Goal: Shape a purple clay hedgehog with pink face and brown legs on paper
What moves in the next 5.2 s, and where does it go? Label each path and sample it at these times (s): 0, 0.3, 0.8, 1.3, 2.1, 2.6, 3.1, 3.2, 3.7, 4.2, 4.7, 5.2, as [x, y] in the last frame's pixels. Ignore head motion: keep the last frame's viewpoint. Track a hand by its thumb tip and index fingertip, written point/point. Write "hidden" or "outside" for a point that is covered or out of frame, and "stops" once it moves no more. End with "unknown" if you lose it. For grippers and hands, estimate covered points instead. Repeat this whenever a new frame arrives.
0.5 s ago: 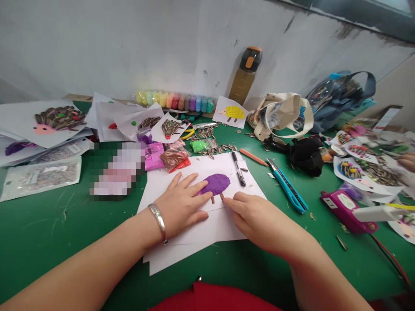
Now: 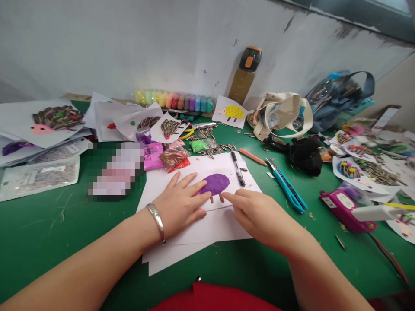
right hand: [236, 207]/[223, 202] [233, 209]/[222, 200] [221, 196]/[227, 201] [221, 193]/[226, 202] [224, 197]/[225, 204] [221, 192]/[227, 202] [219, 192]/[227, 201] [219, 193]/[227, 202] [221, 193]/[226, 200] [231, 197]/[226, 202] [231, 202]/[220, 203] [231, 202]/[220, 201]

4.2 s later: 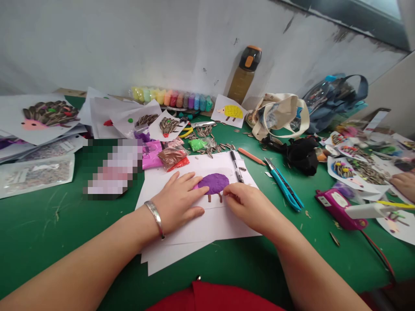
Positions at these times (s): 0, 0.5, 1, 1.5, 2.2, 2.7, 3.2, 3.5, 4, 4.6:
right hand: [230, 196]/[225, 201] [230, 201]/[219, 202] [230, 201]/[219, 200] [231, 201]/[217, 196] [223, 207]/[210, 198] [223, 212]/[209, 205] [224, 210]/[210, 199] [225, 209]/[210, 199] [223, 209]/[209, 201] [223, 207]/[206, 199]

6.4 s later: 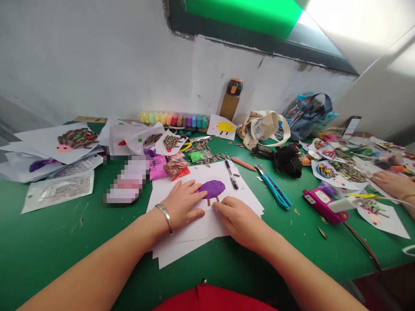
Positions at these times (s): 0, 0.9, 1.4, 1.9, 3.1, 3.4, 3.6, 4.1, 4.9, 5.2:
sunflower seed: [237, 175] [237, 175] [237, 175] [237, 175] [237, 175] [237, 175] [237, 175] [237, 175] [230, 184] [221, 197]
right hand: [223, 214]/[211, 208] [217, 211]/[209, 200] [217, 212]/[208, 201] [218, 211]/[208, 198] [229, 207]/[217, 200] [228, 208]/[217, 199] [229, 209]/[217, 200] [231, 205]/[219, 198] [234, 184]/[230, 184] [226, 196]/[222, 199]

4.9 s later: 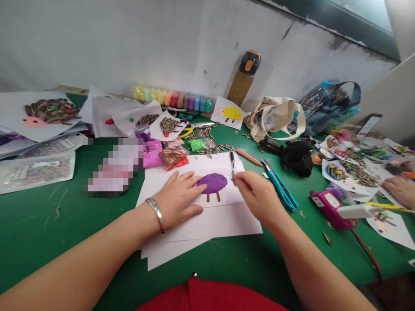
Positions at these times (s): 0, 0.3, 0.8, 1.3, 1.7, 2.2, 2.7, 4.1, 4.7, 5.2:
sunflower seed: [233, 180] [222, 193] stops
right hand: [238, 180]/[233, 179] [227, 192]/[223, 195] [225, 192]/[222, 196] stops

